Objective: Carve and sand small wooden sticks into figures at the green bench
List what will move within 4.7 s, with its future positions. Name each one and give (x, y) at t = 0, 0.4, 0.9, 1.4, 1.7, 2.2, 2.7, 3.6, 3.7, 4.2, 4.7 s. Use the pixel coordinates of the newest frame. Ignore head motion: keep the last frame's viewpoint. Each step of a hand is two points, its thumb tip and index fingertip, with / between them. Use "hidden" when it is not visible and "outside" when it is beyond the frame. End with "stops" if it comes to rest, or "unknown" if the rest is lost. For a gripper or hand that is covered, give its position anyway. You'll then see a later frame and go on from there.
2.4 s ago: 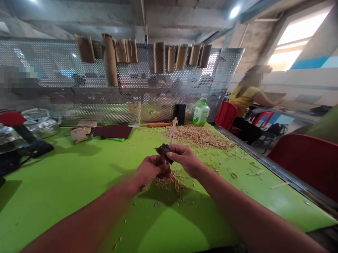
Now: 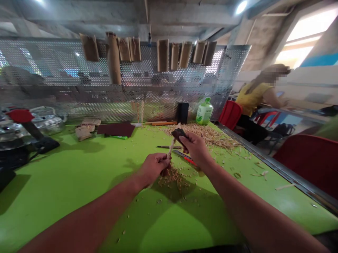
folded dark sandpaper: (180, 136) (198, 129) (174, 141) (175, 142) (175, 142) (177, 140) (178, 141) (158, 167) (158, 167) (156, 171) (155, 173)
carved wooden stick: (172, 145) (176, 146) (172, 154) (167, 147) (168, 150) (171, 150) (147, 134) (134, 111) stops
left hand: (173, 161)/(170, 166) (173, 163)/(172, 165) (176, 160)/(173, 166) (172, 158)/(167, 163) (173, 158)/(168, 163) (173, 161)/(168, 166) (150, 141)/(148, 143) (135, 119)/(135, 120) stops
right hand: (176, 143)/(180, 148) (194, 129)/(194, 136) (176, 143)/(176, 147) (175, 144)/(181, 149) (175, 143)/(178, 148) (175, 143)/(178, 148) (177, 142)/(181, 146) (162, 170)/(166, 175) (162, 170)/(166, 176) (162, 173)/(166, 179) (162, 176)/(167, 181)

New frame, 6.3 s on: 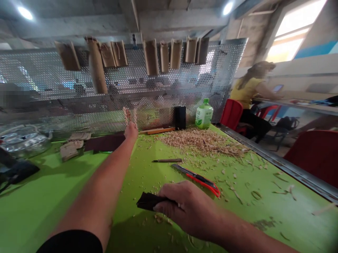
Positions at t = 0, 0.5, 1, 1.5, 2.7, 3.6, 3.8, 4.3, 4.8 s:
folded dark sandpaper: (150, 202) (177, 152) (170, 158) (169, 157) (166, 167) (167, 170) (171, 170) stops
carved wooden stick: (135, 120) (149, 128) (162, 158) (166, 159) (157, 153) (156, 149) (161, 152) (160, 154) (164, 157)
left hand: (138, 128)/(136, 126) (154, 135)/(155, 132) (164, 172)/(163, 173) (169, 174)/(167, 181) (161, 170)/(161, 171) (157, 166)/(163, 162) (163, 170)/(165, 172) (163, 172)/(165, 174) (168, 176)/(171, 180)
right hand: (158, 205)/(165, 212) (178, 154)/(182, 162) (171, 160)/(175, 163) (169, 163)/(175, 170) (167, 168)/(176, 173) (166, 174)/(172, 174) (162, 178)/(167, 175) (167, 172)/(171, 174) (165, 172)/(170, 174)

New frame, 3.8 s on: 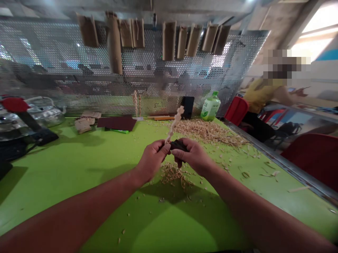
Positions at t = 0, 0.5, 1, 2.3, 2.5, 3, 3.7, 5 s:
folded dark sandpaper: (178, 145) (180, 143) (179, 144) (180, 144) (183, 139) (179, 140) (180, 137) (180, 136)
carved wooden stick: (172, 130) (171, 131) (175, 133) (175, 135) (170, 132) (177, 133) (177, 140) (177, 143)
left hand: (172, 145)/(172, 148) (172, 146)/(173, 149) (176, 149)/(177, 154) (177, 150)/(175, 155) (172, 147)/(172, 146) (178, 150)/(174, 151) (176, 155)/(177, 155) (175, 155)/(178, 159)
right hand: (171, 150)/(174, 150) (176, 145)/(178, 148) (173, 146)/(177, 150) (173, 147)/(178, 153) (178, 141)/(184, 148) (176, 143)/(180, 146) (178, 142)/(186, 149) (180, 138)/(188, 146)

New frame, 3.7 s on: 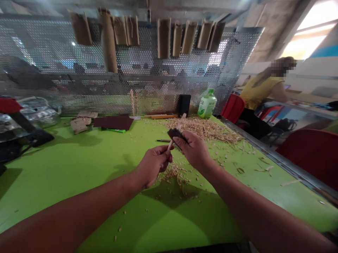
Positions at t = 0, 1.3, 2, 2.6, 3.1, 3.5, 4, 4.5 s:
carved wooden stick: (173, 138) (173, 141) (171, 141) (171, 142) (171, 143) (168, 144) (172, 140) (167, 144)

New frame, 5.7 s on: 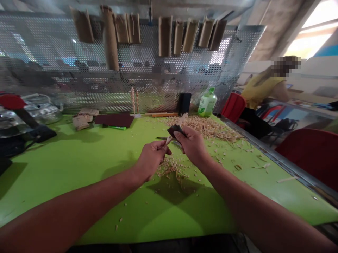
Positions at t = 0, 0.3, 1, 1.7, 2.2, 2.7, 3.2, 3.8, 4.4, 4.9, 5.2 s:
folded dark sandpaper: (175, 131) (171, 134) (188, 127) (183, 129) (177, 130) (178, 128) (175, 132) (169, 142) (181, 126) (175, 129) (179, 127)
carved wooden stick: (171, 138) (168, 139) (165, 122) (162, 118) (173, 126) (173, 133) (167, 125) (168, 125) (174, 139) (171, 139) (172, 137)
left hand: (169, 147)/(171, 150) (169, 144)/(170, 149) (164, 140)/(165, 136) (162, 138)/(166, 140) (170, 144)/(174, 140) (171, 146)/(174, 144) (165, 142)/(167, 143) (169, 145)/(170, 145) (175, 150)/(176, 152) (172, 146)/(171, 153) (170, 145)/(170, 152)
right hand: (173, 134)/(179, 142) (170, 136)/(176, 144) (187, 124)/(190, 133) (183, 128)/(185, 136) (178, 131)/(181, 139) (176, 130)/(181, 138) (176, 132)/(179, 139) (170, 143)/(172, 148) (179, 128)/(182, 134) (173, 134)/(179, 141) (176, 131)/(183, 138)

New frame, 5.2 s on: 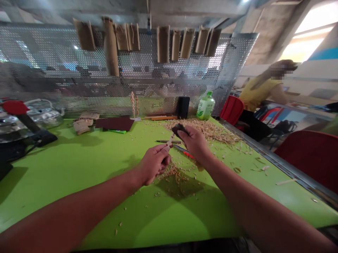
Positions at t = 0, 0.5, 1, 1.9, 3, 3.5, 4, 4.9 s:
folded dark sandpaper: (178, 130) (177, 131) (177, 132) (191, 125) (178, 138) (177, 139) (176, 139) (162, 153)
carved wooden stick: (171, 140) (171, 142) (171, 141) (166, 135) (141, 103) (141, 105) stops
left hand: (170, 148)/(170, 155) (171, 149)/(170, 158) (171, 149)/(170, 157) (165, 143)/(167, 146) (142, 108)/(144, 110) (143, 110)/(144, 113) (141, 111)/(142, 112) (161, 119)/(159, 116)
right hand: (175, 134)/(183, 141) (174, 136)/(181, 142) (174, 136)/(180, 143) (191, 124)/(195, 130) (176, 137)/(181, 147) (176, 138)/(180, 149) (175, 139)/(179, 149) (162, 157)/(167, 161)

